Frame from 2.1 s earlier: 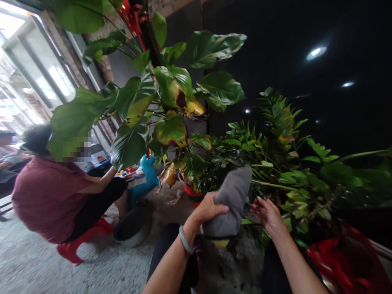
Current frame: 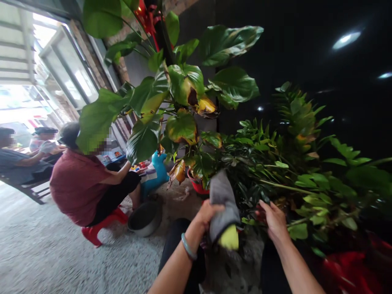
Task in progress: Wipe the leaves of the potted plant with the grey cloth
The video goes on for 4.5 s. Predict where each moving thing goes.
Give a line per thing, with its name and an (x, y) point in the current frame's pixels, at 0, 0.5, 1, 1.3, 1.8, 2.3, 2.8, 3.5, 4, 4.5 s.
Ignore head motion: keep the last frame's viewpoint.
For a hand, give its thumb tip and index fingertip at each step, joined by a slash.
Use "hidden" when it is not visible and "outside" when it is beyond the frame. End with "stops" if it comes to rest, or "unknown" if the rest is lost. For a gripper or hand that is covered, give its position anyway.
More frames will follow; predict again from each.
grey and yellow cloth: (224, 209) (224, 201) (212, 199) (205, 197) (204, 203) (205, 206) (205, 209) (203, 194) (208, 212) (202, 183)

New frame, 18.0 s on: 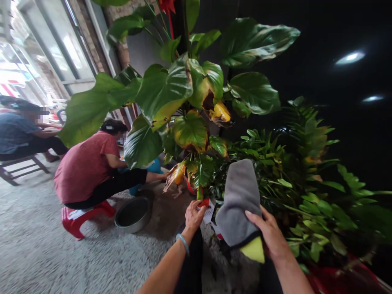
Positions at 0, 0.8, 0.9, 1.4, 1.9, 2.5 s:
grey and yellow cloth: (239, 208) (248, 242) (262, 226) (260, 232) (248, 236) (233, 238)
right hand: (241, 214)/(240, 207) (257, 229)/(255, 226) (268, 219)/(267, 214) (272, 223)/(270, 220) (260, 227)/(256, 226) (246, 222)/(240, 226)

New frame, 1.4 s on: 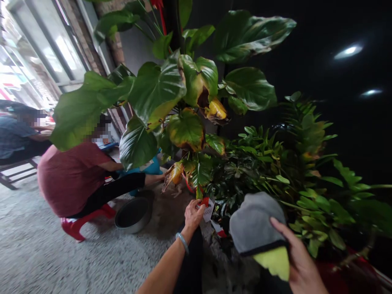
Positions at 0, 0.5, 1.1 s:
grey and yellow cloth: (258, 229) (246, 234) (231, 237)
right hand: (270, 221)/(267, 218) (258, 225)/(254, 224) (243, 221)/(237, 224)

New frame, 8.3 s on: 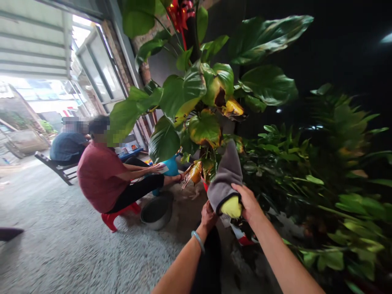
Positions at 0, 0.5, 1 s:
grey and yellow cloth: (225, 182) (230, 188) (235, 191)
right hand: (230, 186)/(232, 187) (232, 192)/(235, 190) (236, 196)/(241, 192)

